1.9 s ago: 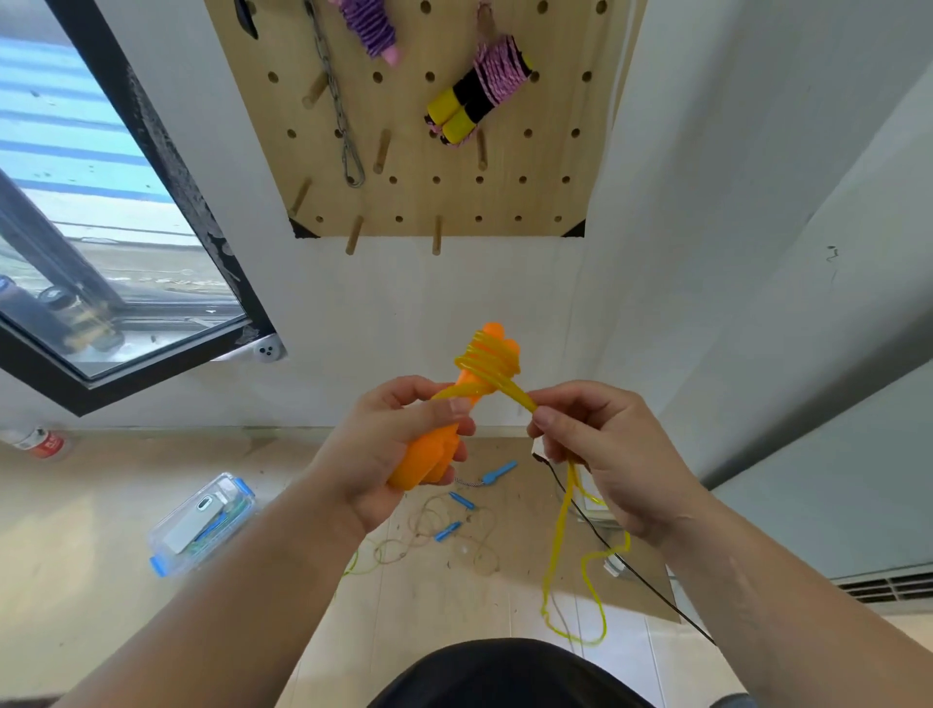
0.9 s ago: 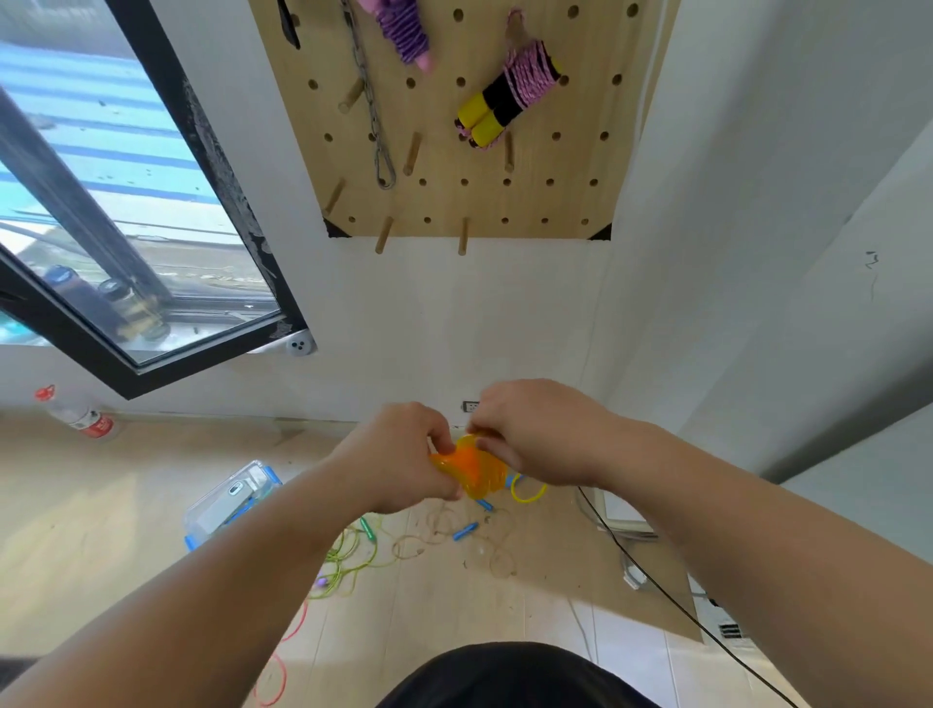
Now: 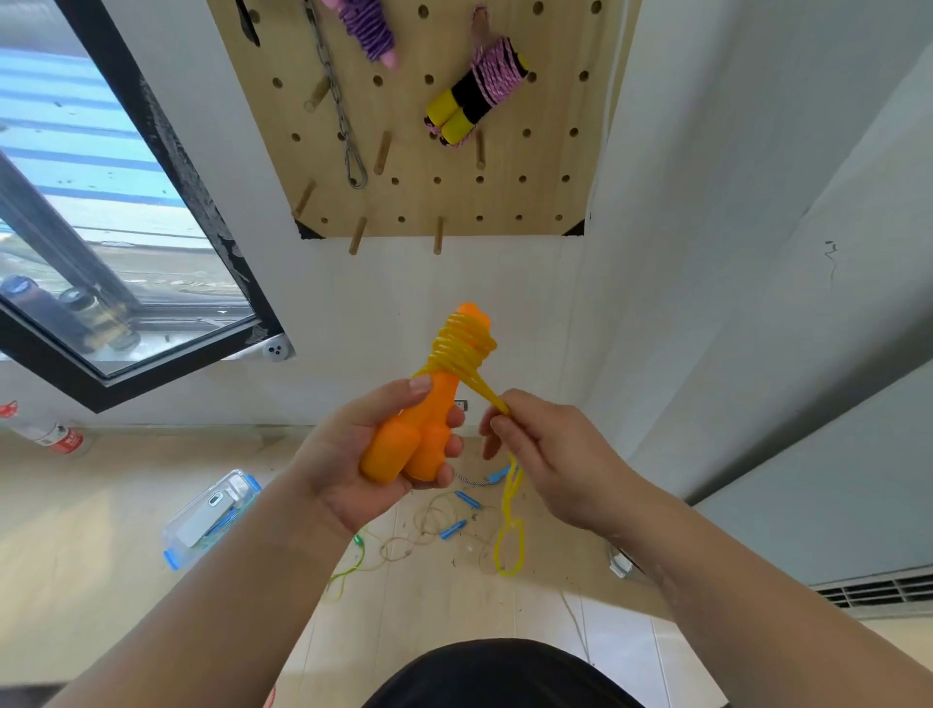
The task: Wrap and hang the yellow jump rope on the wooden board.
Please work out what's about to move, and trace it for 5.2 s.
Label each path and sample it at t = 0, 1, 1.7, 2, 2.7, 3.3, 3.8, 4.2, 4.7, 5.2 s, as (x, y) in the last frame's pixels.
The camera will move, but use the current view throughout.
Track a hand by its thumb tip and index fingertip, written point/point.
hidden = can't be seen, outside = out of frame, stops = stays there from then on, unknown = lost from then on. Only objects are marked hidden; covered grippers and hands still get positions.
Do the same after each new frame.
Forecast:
yellow jump rope with orange handles: (440, 385) (468, 508) (458, 412) (450, 387) (444, 383) (416, 337) (490, 443) (480, 476) (468, 418) (471, 367)
left hand: (451, 395)/(455, 390) (465, 526)/(448, 494) (471, 421)/(446, 423) (456, 404)/(425, 398) (455, 386)/(435, 391) (411, 342)/(442, 336) (489, 454)/(489, 447) (473, 494)/(449, 478) (478, 429)/(448, 424) (467, 365)/(474, 370)
right hand: (496, 416)/(485, 436) (475, 438)/(494, 437) (527, 434)/(514, 426) (512, 415)/(505, 415) (517, 412)/(501, 400) (549, 353)/(521, 383) (541, 405)/(539, 415) (486, 421)/(492, 420) (507, 428)/(494, 418) (524, 406)/(534, 412)

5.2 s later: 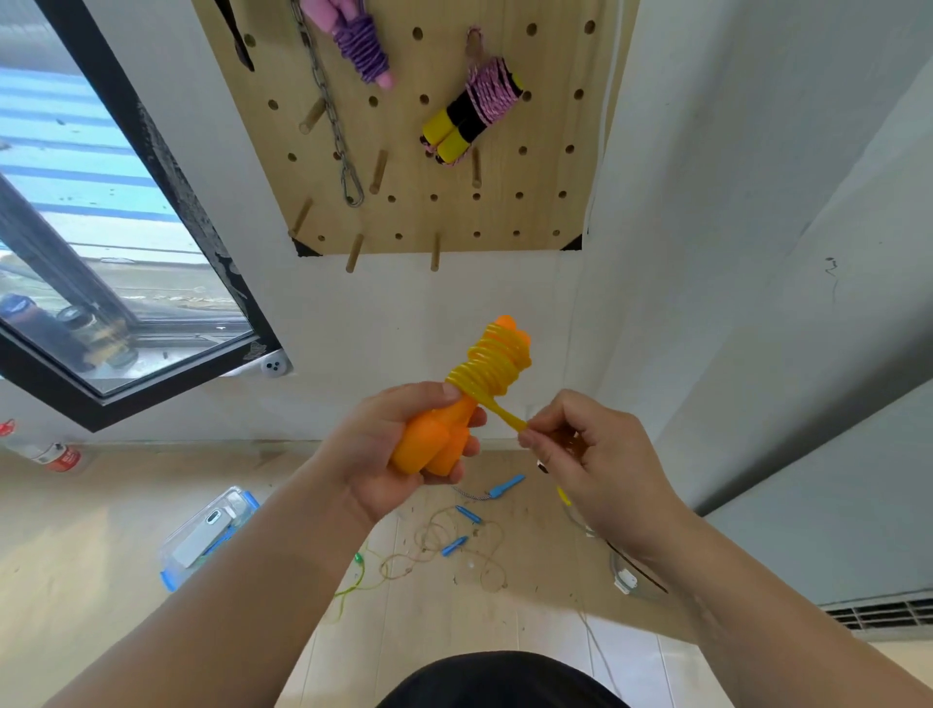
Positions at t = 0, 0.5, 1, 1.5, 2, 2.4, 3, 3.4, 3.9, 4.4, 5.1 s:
yellow jump rope with orange handles: (466, 396) (458, 395) (476, 396) (525, 515) (480, 487) (483, 435) (514, 425) (519, 427) (529, 467) (487, 484) (472, 576)
left hand: (461, 396)/(470, 397) (468, 415)/(470, 403) (481, 433)/(497, 397) (524, 563)/(510, 513) (475, 509)/(459, 482) (494, 453)/(468, 437) (501, 426)/(533, 433) (491, 417)/(543, 442) (528, 497)/(550, 407) (509, 382)/(477, 456) (528, 499)/(539, 496)
right hand: (521, 435)/(532, 441) (542, 399)/(528, 398) (546, 416)/(539, 424) (548, 452)/(553, 448) (498, 461)/(506, 473) (511, 452)/(511, 452) (517, 451)/(551, 418) (538, 443)/(523, 446) (535, 435)/(563, 485) (508, 467)/(515, 522) (495, 508)/(544, 482)

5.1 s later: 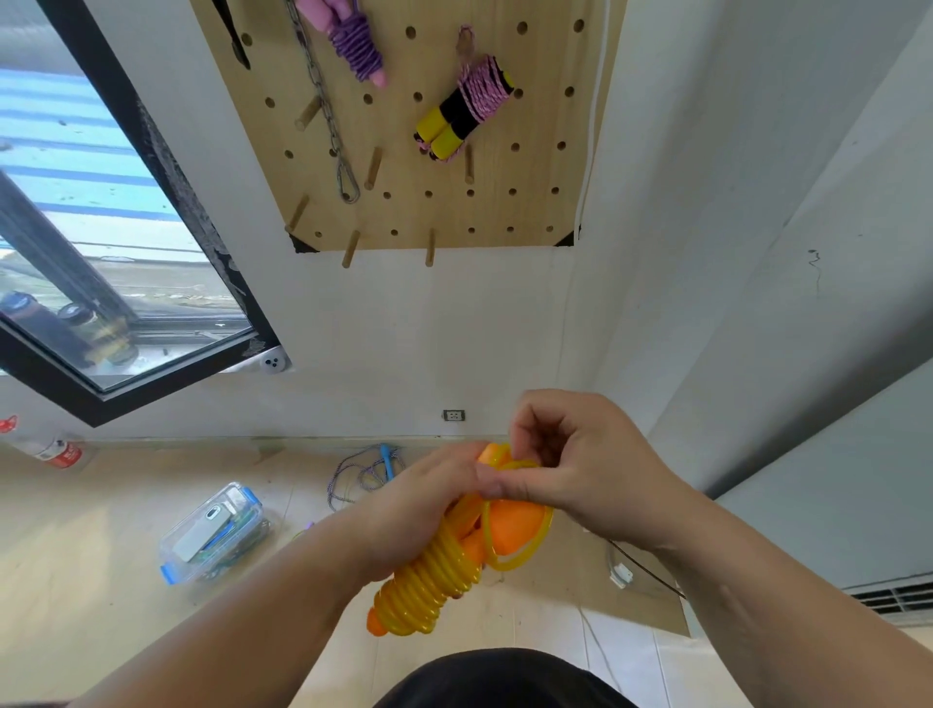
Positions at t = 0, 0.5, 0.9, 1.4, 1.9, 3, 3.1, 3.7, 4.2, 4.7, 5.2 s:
yellow jump rope with orange handles: (455, 549) (457, 518) (456, 507) (461, 504) (470, 492) (480, 366) (457, 351) (355, 262) (330, 185) (317, 158) (317, 145)
left hand: (509, 476)/(522, 476) (494, 464)/(503, 447) (493, 457)/(489, 439) (484, 446)/(487, 444) (496, 403)/(492, 426) (466, 376)/(452, 319) (458, 359)/(452, 314) (340, 248)/(346, 249) (320, 154)/(328, 162) (292, 128)/(304, 139) (295, 111)/(305, 124)
right hand: (477, 484)/(524, 459) (523, 445)/(517, 440) (500, 438)/(500, 439) (485, 430)/(478, 448) (456, 464)/(477, 447) (482, 323)/(483, 340) (456, 310)/(453, 326) (362, 228)/(363, 242) (327, 148)/(325, 154) (311, 120)/(313, 119) (318, 113)/(316, 109)

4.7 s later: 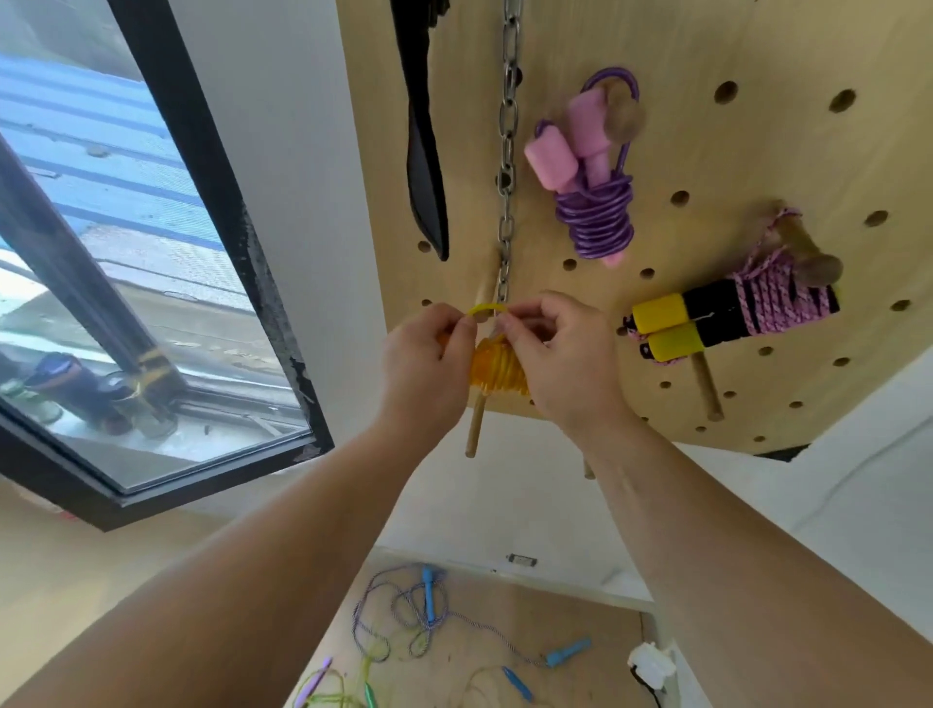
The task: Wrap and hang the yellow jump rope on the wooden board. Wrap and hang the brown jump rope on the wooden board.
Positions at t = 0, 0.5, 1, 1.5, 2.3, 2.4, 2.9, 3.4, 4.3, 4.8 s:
yellow jump rope with orange handles: (493, 365) (488, 328) (502, 308) (478, 309) stops
brown jump rope with blue handles: (513, 688) (513, 688) (513, 688) (513, 688) (513, 688) (513, 688) (513, 688) (513, 688) outside outside
left hand: (465, 316)/(480, 333) (465, 275)/(474, 295) (476, 255)/(467, 267) (424, 333)/(412, 325) outside outside outside outside outside outside
right hand: (500, 313)/(500, 308) (498, 284)/(499, 281) (508, 265)/(512, 273) (524, 356)/(537, 344) outside outside outside outside outside outside

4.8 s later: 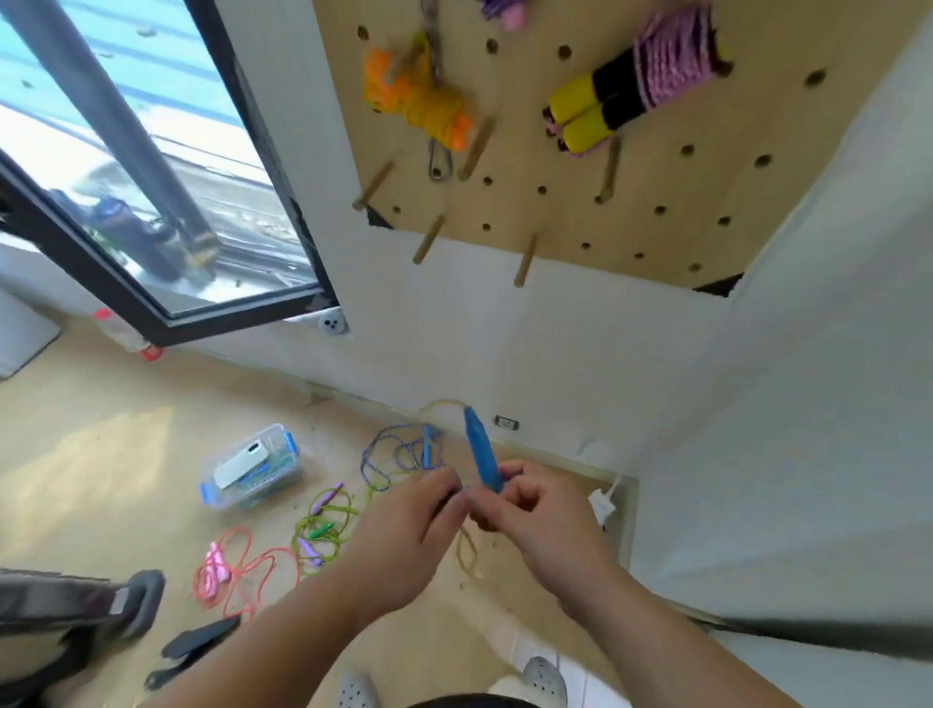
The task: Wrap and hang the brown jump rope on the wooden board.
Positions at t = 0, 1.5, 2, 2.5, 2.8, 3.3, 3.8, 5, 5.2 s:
brown jump rope with blue handles: (475, 464) (321, 555) (291, 547) (271, 474) (255, 497) (253, 514) (218, 516) (243, 477) (254, 485)
left hand: (463, 493)/(450, 522) (345, 543)/(346, 549) (259, 578)/(268, 565) (265, 508)/(255, 510) (288, 483)/(246, 503) (283, 516)/(268, 536) (237, 460)/(242, 484) (205, 426)/(258, 436) (219, 429)/(269, 444)
right hand: (467, 496)/(504, 533) (297, 571)/(296, 569) (304, 572)/(295, 493) (303, 475)/(290, 510) (295, 498)/(280, 541) (299, 490)/(305, 542) (214, 546)/(215, 580) (259, 484)/(221, 460) (270, 488)/(230, 463)

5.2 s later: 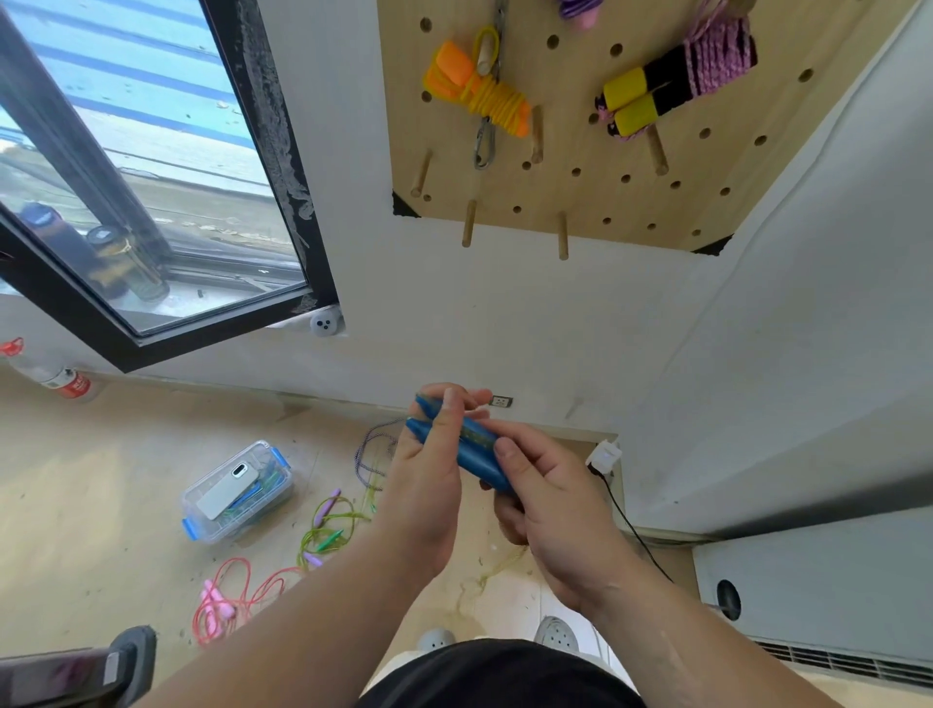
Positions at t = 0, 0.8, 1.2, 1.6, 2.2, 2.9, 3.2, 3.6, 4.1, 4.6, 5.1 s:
brown jump rope with blue handles: (466, 444) (491, 470) (479, 470) (468, 472) (477, 433) (475, 533) (460, 456) (456, 431) (549, 442) (693, 550) (724, 536)
left hand: (459, 389)/(482, 402) (524, 498)/(496, 463) (501, 495)/(474, 468) (494, 490)/(464, 472) (481, 445)/(448, 452) (492, 566)/(463, 527) (481, 479)/(445, 459) (476, 443)/(436, 441) (557, 448)/(516, 457) (730, 585)/(698, 542) (748, 564)/(721, 532)
right hand: (499, 439)/(469, 420) (511, 443)/(512, 444) (520, 442)/(508, 431) (510, 478)/(519, 484) (536, 468)/(519, 473) (502, 490)/(503, 497) (478, 428)/(475, 444) (500, 436)/(479, 418) (596, 467)/(592, 469) (687, 535)/(689, 544) (714, 493)/(723, 508)

